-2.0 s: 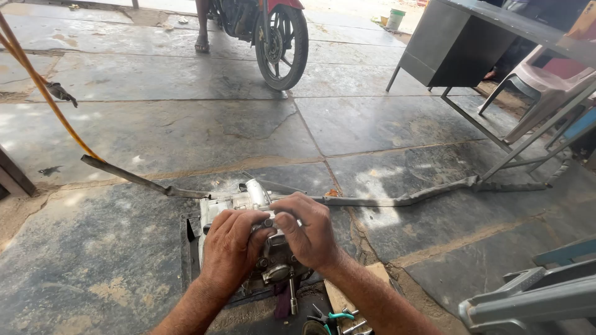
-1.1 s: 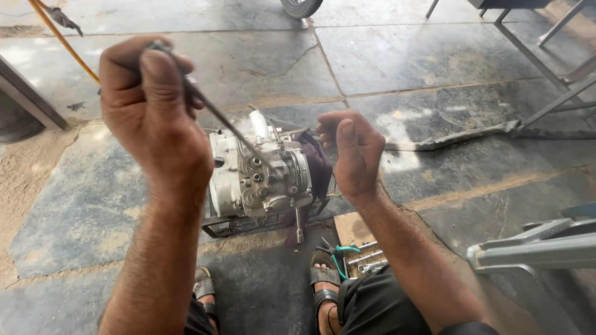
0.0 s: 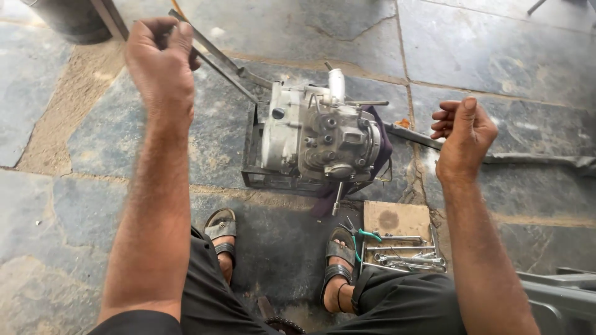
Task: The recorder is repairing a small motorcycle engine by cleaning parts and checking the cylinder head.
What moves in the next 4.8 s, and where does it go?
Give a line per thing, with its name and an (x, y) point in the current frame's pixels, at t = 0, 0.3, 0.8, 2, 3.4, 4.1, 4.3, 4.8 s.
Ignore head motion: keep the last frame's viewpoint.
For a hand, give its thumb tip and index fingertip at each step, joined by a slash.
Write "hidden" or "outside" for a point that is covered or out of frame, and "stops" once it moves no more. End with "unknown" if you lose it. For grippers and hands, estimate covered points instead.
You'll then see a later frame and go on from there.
long steel engine bolt: (220, 72) (221, 75) (270, 92) hidden hidden hidden hidden hidden
left hand: (179, 20)/(177, 23) (188, 68)/(178, 62) (251, 122)/(242, 114) (283, 138)/(268, 128) (338, 130)/(336, 116) (335, 132)/(329, 117) (324, 136)/(318, 117) (318, 141)/(311, 120)
right hand: (471, 101)/(444, 110) (466, 98)/(441, 108) (454, 103)/(431, 111) (422, 118)/(424, 116) (355, 120)/(363, 125) (365, 126)/(364, 129) (356, 127)/(366, 130) (358, 129)/(366, 125)

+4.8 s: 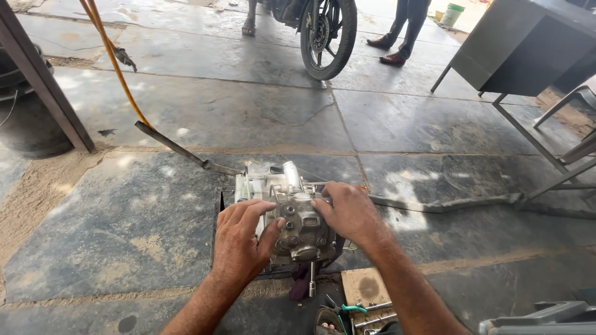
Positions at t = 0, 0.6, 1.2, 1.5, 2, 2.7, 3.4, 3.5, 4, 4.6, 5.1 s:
left hand: (280, 224)/(270, 206) (291, 215)/(283, 198) (296, 212)/(287, 198) (295, 211)/(285, 197) (292, 209)/(283, 196) stops

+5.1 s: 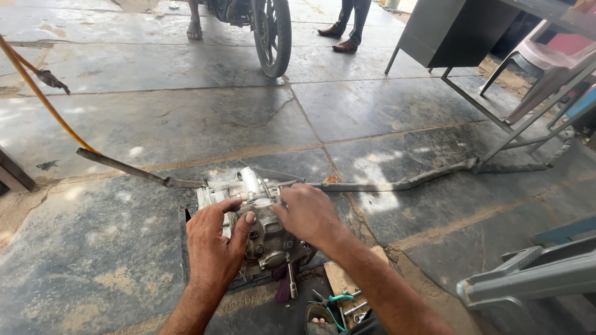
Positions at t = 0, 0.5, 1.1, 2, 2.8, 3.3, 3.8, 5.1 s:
long steel engine bolt: hidden hidden hidden hidden (286, 202) (307, 195) (313, 186) (222, 197)
left hand: (251, 216)/(238, 204) (252, 216)/(238, 206) (254, 217)/(240, 206) (253, 219)/(239, 207) (256, 216)/(245, 207) (256, 213)/(249, 204) (256, 213)/(254, 198) (156, 187)/(164, 170)
right hand: (272, 212)/(283, 206) (276, 211)/(278, 212) (270, 211)/(277, 205) (276, 214)/(277, 210) (283, 203)/(283, 199) (325, 176)/(324, 176) (357, 164)/(359, 167) (281, 212)/(276, 210)

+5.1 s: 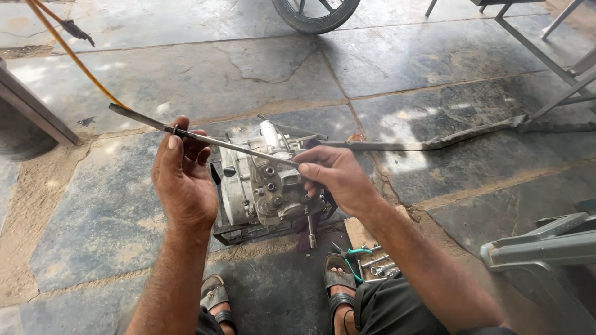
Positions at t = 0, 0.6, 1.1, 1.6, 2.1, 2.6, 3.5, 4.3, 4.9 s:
long steel engine bolt: (242, 150) (236, 143) (244, 140) (284, 87) (437, 73) (434, 54) (343, 82) (256, 147) (245, 158)
dark purple rag: (312, 149) (312, 149) (312, 149) (312, 149) (312, 149) (348, 159) (372, 131) (247, 142) (232, 153)
left hand: (175, 139)/(183, 121) (232, 152)/(244, 126) (194, 102)/(213, 94) (240, 105)/(269, 90) (361, 193)/(356, 175) (324, 168)/(308, 147) (320, 56)/(321, 52) (215, 92)/(154, 44) (173, 104)/(145, 82)
right hand: (303, 167)/(298, 165) (287, 194)/(276, 200) (289, 190)/(279, 196) (315, 167)/(307, 170) (420, 120)/(411, 119) (412, 121)/(403, 122) (356, 143)/(350, 148) (297, 194)/(291, 201) (300, 203)/(297, 209)

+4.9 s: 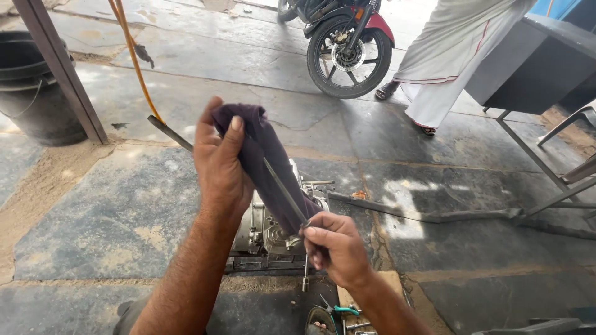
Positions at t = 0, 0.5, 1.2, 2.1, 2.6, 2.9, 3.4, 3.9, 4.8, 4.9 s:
long steel engine bolt: (276, 177) (305, 156) (257, 174) (278, 171) (330, 147) (333, 141) (276, 160) (288, 149) (283, 157) (292, 149)
dark purple rag: (270, 167) (312, 193) (265, 170) (321, 204) (312, 215) (315, 211) (315, 226) (320, 217) (333, 225) (329, 218)
left hand: (238, 120)/(219, 100) (312, 198)/(296, 161) (247, 151)/(234, 132) (296, 208)/(301, 188) (302, 205)/(306, 186) (293, 184)/(299, 174) (320, 209)/(309, 210) (305, 195)/(295, 181) (327, 217)/(318, 212) (316, 202)/(312, 194)
right hand: (309, 229)/(305, 234) (302, 216)/(300, 218) (291, 215)/(295, 218) (309, 223)/(305, 231) (329, 222)/(318, 222) (335, 207)/(331, 201) (320, 208)/(321, 202) (322, 207)/(315, 208) (330, 198)/(329, 196) (333, 196)/(331, 194)

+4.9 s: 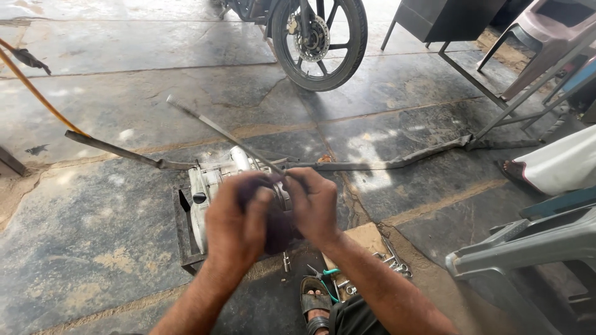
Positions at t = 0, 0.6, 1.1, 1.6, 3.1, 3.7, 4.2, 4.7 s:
long steel engine bolt: (228, 137) (228, 127) (195, 128) (159, 132) (168, 144) (194, 215) (172, 181) (182, 177)
dark purple rag: (273, 214) (265, 207) (222, 177) (224, 193) (254, 215) (282, 234) (268, 219) (266, 227)
left hand: (267, 189)/(262, 181) (264, 181)/(256, 157) (225, 170)/(225, 161) (185, 161)/(187, 148) (231, 174)/(225, 166) (268, 200)/(261, 193) (255, 190)/(251, 186) (241, 176)/(237, 172)
right hand: (285, 176)/(284, 174) (275, 182)/(265, 188) (241, 212)/(242, 183) (245, 211)/(253, 198) (246, 212)/(249, 194) (283, 177)/(274, 176) (274, 187)/(272, 181) (287, 168)/(276, 167)

